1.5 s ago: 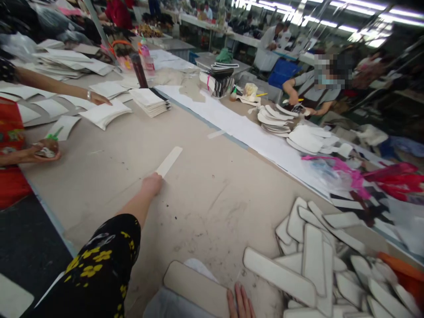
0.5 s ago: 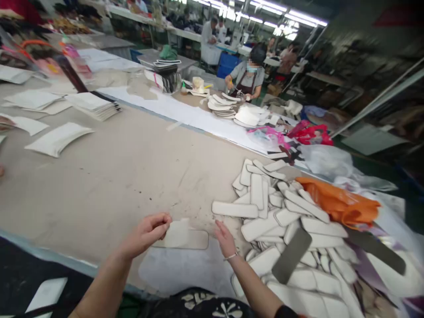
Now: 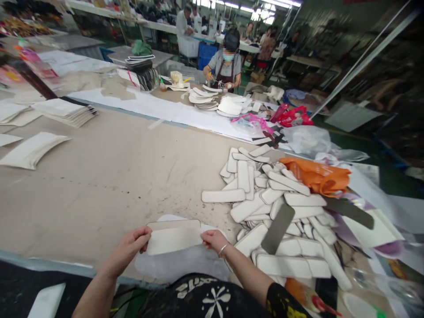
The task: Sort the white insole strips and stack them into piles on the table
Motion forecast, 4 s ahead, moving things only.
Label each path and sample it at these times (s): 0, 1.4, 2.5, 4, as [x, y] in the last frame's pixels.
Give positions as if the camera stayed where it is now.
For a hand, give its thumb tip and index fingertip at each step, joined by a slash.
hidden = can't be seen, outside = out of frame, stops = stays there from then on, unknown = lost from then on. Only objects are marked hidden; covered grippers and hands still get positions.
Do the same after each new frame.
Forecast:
white insole strip: [174, 239] [173, 230] stops
left hand: [150, 234]/[150, 241] [148, 227]/[147, 231] [144, 231]/[141, 232] [149, 234]/[148, 227]
right hand: [199, 235]/[201, 242] [199, 229]/[198, 232] [199, 228]/[199, 232] unknown

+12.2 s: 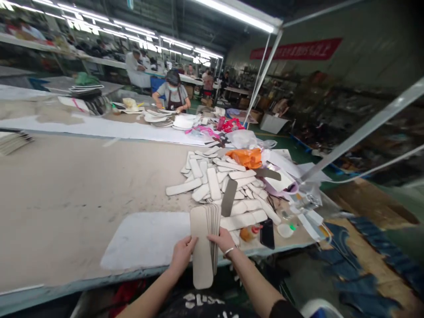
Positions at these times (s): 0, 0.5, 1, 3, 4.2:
white insole strip: hidden hidden outside outside [94, 220]
stack of beige insole pieces: [205, 243] [170, 222] [178, 224] [174, 213] [174, 213]
beige insole piece: hidden hidden [140, 227] [126, 235] [126, 235]
left hand: [197, 237]/[198, 242] [161, 222]/[158, 231] [134, 226]/[137, 228] outside [66, 233]/[69, 239]
right hand: [208, 236]/[208, 233] [170, 215]/[172, 213] [180, 213]/[181, 204] unknown

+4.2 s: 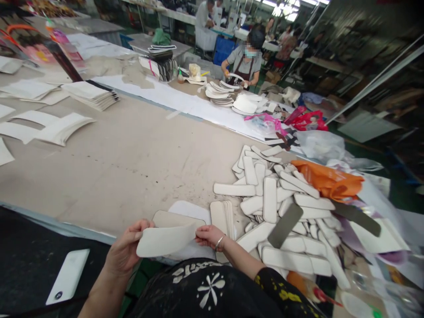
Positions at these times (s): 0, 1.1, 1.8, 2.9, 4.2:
white insole strip: [169, 240] [179, 218] stops
left hand: [142, 232]/[143, 235] [155, 214]/[156, 217] stops
right hand: [194, 234]/[196, 236] [203, 233]/[202, 236] stops

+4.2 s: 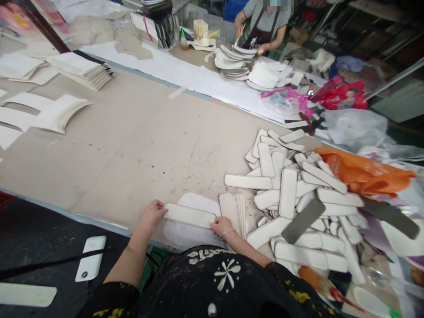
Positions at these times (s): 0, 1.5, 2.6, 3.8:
left hand: [166, 209]/[162, 208] [165, 209]/[161, 212] [166, 209]/[162, 211] [174, 219]/[172, 209]

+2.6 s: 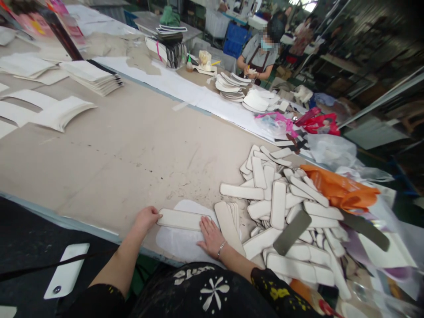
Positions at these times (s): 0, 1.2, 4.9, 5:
white insole strip: [7, 312] [7, 312] [104, 264] [141, 276]
left hand: [161, 214]/[157, 216] [169, 226]/[168, 215] [78, 276]/[84, 279] [123, 273]/[125, 274]
right hand: [196, 243]/[198, 222] [197, 243]/[200, 223] [193, 221]/[192, 214] [199, 218]/[194, 218]

